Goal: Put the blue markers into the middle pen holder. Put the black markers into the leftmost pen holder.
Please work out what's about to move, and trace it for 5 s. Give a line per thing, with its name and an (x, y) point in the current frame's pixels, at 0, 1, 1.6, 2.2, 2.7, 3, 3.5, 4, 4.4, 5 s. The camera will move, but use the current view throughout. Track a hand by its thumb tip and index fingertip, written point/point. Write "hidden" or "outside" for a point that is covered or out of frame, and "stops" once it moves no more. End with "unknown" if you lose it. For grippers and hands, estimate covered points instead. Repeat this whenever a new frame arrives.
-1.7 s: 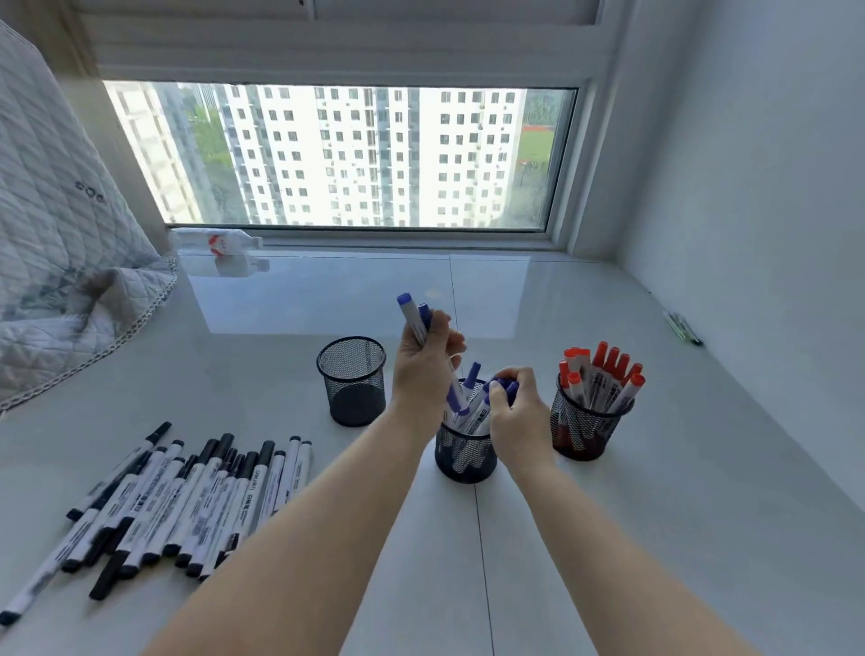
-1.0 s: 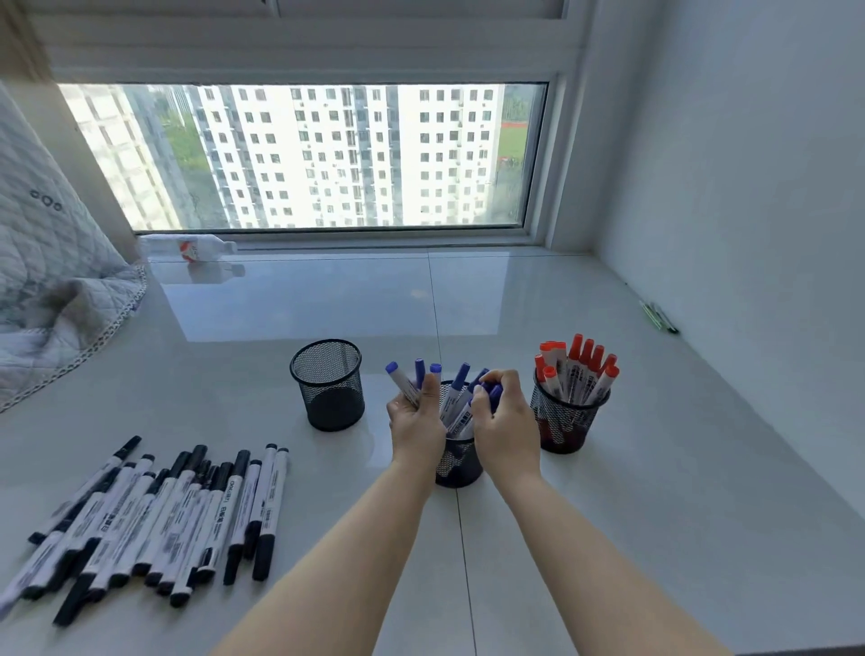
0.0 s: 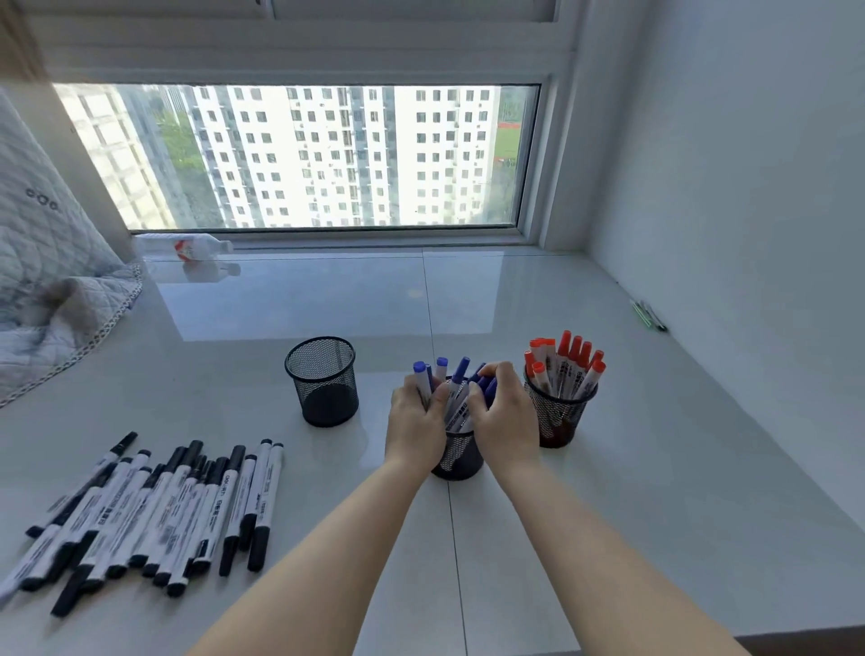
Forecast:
black mesh pen holder: (457, 442) (449, 427) stops
black mesh pen holder: (323, 383) (323, 383) (323, 383) (323, 383) (323, 383) (323, 383) (323, 383) (314, 394) (314, 435) (320, 461)
bunch of black markers: (259, 505) (259, 505) (249, 504) (284, 483) (330, 470) (326, 408) (307, 299) (323, 347) (328, 388) (310, 424)
bunch of black markers: (216, 511) (216, 511) (206, 504) (224, 498) (231, 480) (230, 473) (250, 458) (252, 457) (236, 455) (224, 363)
left hand: (441, 381)/(438, 392) (242, 470)/(249, 469) (230, 494)/(200, 475) (240, 497)/(204, 475) (239, 488)/(218, 481) (238, 483)/(220, 478) (250, 472)/(233, 468) (253, 471)/(234, 471) (250, 466)/(230, 481) (251, 344)/(243, 354)
right hand: (473, 381)/(482, 376) (324, 466)/(321, 446) (242, 486)/(279, 447) (285, 481)/(303, 440) (331, 477)/(341, 470) (323, 411)/(332, 413) (311, 288)/(315, 295) (320, 350)/(331, 357) (328, 392)/(333, 399) (344, 396)/(355, 370)

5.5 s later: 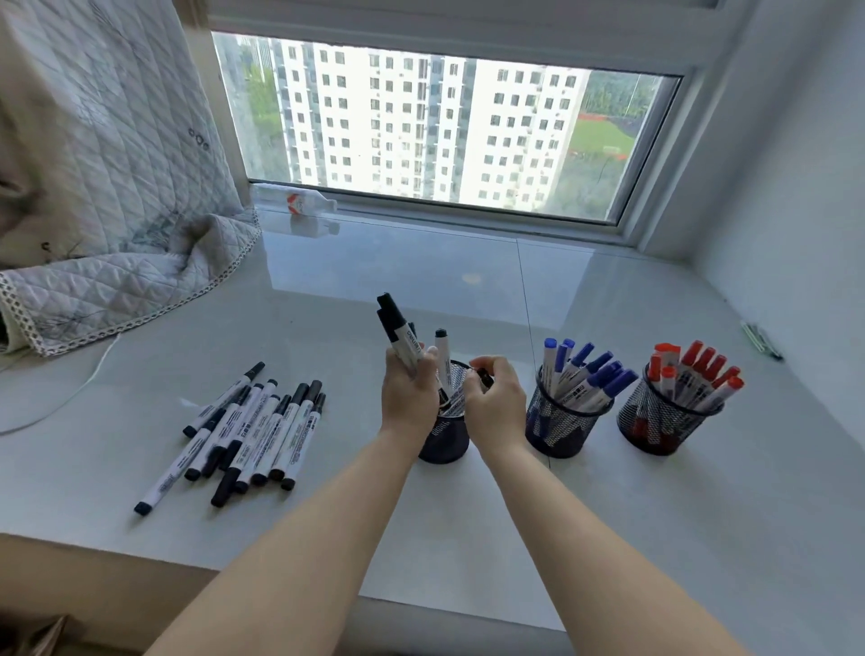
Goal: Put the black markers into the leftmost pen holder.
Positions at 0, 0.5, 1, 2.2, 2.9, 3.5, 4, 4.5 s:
bunch of black markers: (412, 354) (428, 385) (429, 386) (429, 386) (429, 386) (429, 386) (429, 386) hidden
bunch of black markers: (292, 434) (292, 434) (292, 434) (299, 432) (352, 430) (404, 443) (509, 308) (479, 352)
bunch of black markers: (251, 436) (251, 436) (251, 436) (258, 429) (285, 441) (334, 417) (374, 355) (380, 338)
left hand: (434, 346)/(424, 350) (445, 357)/(424, 334) (431, 354)/(430, 333) (278, 421)/(244, 406) (288, 441)/(266, 427) (341, 432)/(329, 430) (404, 338)/(392, 354) (403, 318)/(398, 335)
right hand: (473, 371)/(469, 362) (473, 368)/(471, 360) (468, 358)/(469, 346) (284, 411)/(330, 392) (354, 430)/(369, 415) (401, 458)/(412, 452) (476, 309)/(484, 313) (451, 348)/(462, 362)

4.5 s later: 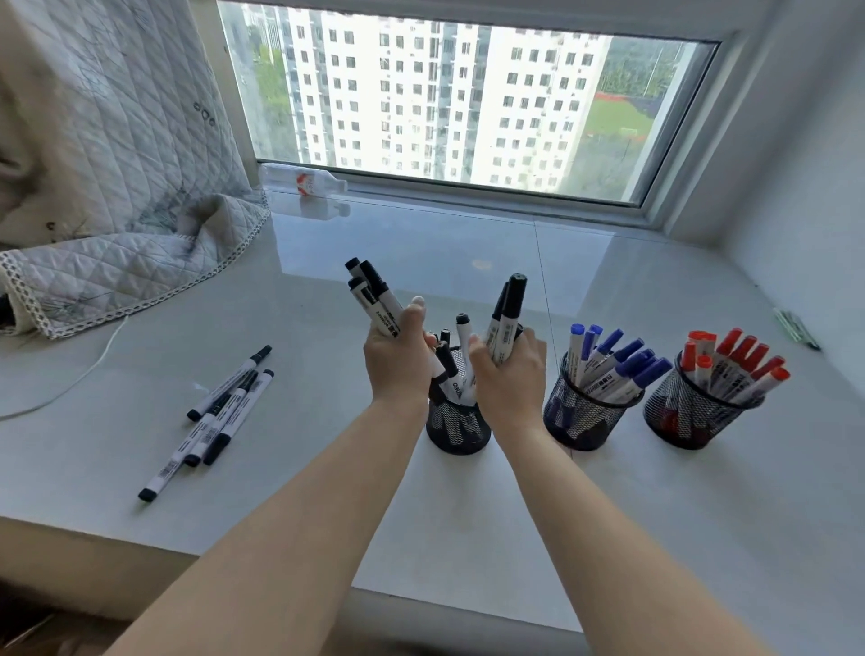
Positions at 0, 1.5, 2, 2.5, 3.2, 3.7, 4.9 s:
bunch of black markers: (501, 338) (487, 373) (486, 376) (462, 375) hidden hidden hidden
bunch of black markers: (396, 322) (445, 356) (463, 375) (451, 384) hidden hidden hidden
bunch of black markers: (231, 418) (231, 418) (231, 418) (231, 418) (231, 418) (244, 415) (360, 433)
bunch of black markers: (203, 422) (203, 422) (203, 422) (203, 422) (203, 422) (207, 407) (266, 427)
left hand: (419, 302)/(415, 320) (468, 358)/(457, 367) (464, 347)/(473, 331) (413, 351)/(426, 350) (189, 432)/(185, 425) (213, 411)/(198, 420) (299, 409)/(265, 422)
right hand: (470, 333)/(482, 349) (491, 351)/(488, 338) (506, 346)/(487, 341) (485, 338)/(480, 336) (267, 414)/(259, 395) (242, 396)/(251, 387) (361, 452)/(363, 459)

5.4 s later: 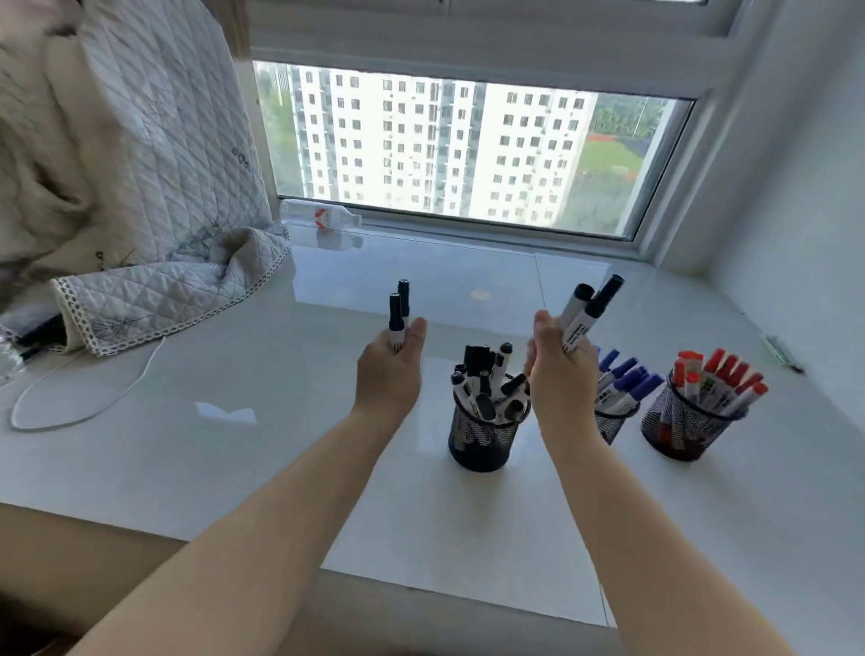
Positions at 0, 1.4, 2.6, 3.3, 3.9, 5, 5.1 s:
bunch of black markers: (570, 334) (508, 380) hidden hidden hidden hidden hidden
bunch of black markers: (397, 338) (482, 378) hidden hidden hidden hidden hidden
black-capped white marker: hidden hidden (470, 405) (455, 376) (405, 299) (438, 356) (441, 355)
black-capped white marker: hidden hidden (494, 375) (539, 309) (582, 293) (517, 339) (510, 349)
left hand: (420, 314)/(406, 359) (467, 326)/(475, 313) (450, 391)/(463, 373) (442, 342)/(429, 348) (380, 341)/(390, 336) (465, 369)/(462, 371) (470, 373)/(452, 365)
right hand: (539, 314)/(540, 352) (519, 333)/(518, 308) (503, 344)/(496, 337) (550, 277)/(551, 289) (567, 319)/(562, 310) (518, 311)/(527, 288) (508, 326)/(510, 302)

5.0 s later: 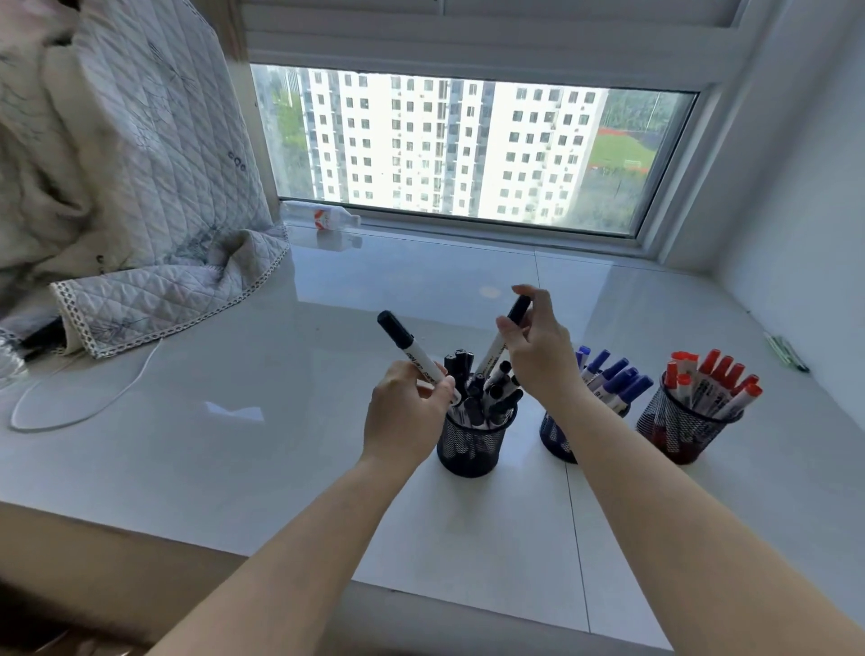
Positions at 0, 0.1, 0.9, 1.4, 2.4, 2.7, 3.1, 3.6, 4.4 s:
black-capped white marker: (420, 358) (424, 358) (448, 401) hidden hidden hidden hidden hidden hidden
black-capped white marker: (501, 341) (495, 352) (495, 388) hidden hidden hidden hidden hidden hidden
black-capped white marker: hidden hidden hidden (491, 396) (525, 360) (558, 338) (570, 306) (533, 334) (478, 399)
black-capped white marker: hidden hidden hidden (456, 404) (460, 404) (451, 384) (417, 308) (381, 307) (375, 325)
left hand: (447, 372)/(444, 374) (452, 375)/(434, 368) (446, 379)/(438, 345) (460, 407)/(458, 375) (453, 388)/(460, 379) (458, 340)/(455, 337) (368, 280)/(366, 304) (393, 334)/(397, 333) (408, 349)/(408, 347)
right hand: (502, 313)/(512, 290) (493, 328)/(495, 304) (507, 351)/(489, 346) (497, 370)/(496, 368) (532, 324)/(539, 325) (596, 296)/(595, 310) (578, 334)/(570, 329) (507, 346)/(499, 354) (478, 371)/(475, 351)

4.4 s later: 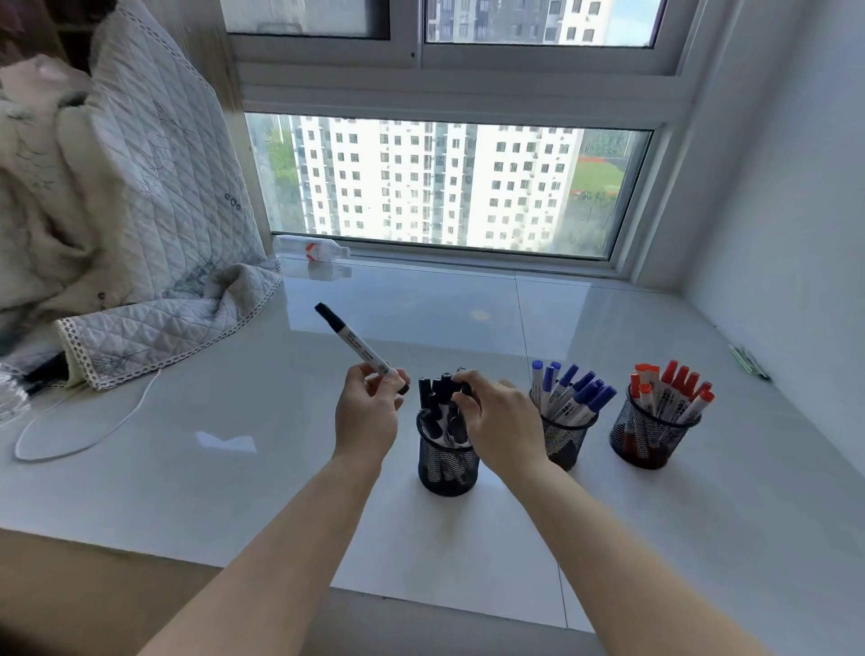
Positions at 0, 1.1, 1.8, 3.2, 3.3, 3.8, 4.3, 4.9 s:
black-capped white marker: (361, 348) (411, 401) (434, 418) hidden hidden hidden hidden hidden
black-capped white marker: hidden hidden hidden (463, 336) (440, 324) (388, 333) (360, 368) (394, 408)
black-capped white marker: hidden hidden hidden (517, 360) (525, 351) (544, 326) (530, 409) (496, 415)
left hand: (392, 368)/(391, 367) (421, 393)/(413, 389) (409, 385)/(427, 394) (453, 302)/(454, 300) (430, 289)/(431, 291) (362, 358)/(366, 359) (399, 389)/(392, 381) (429, 417)/(429, 421)
right hand: (456, 387)/(453, 369) (450, 415)/(464, 399) (507, 374)/(498, 380) (539, 313)/(541, 324) (552, 309)/(553, 321) (538, 356)/(531, 346) (491, 425)/(491, 429) (477, 421)/(480, 430)

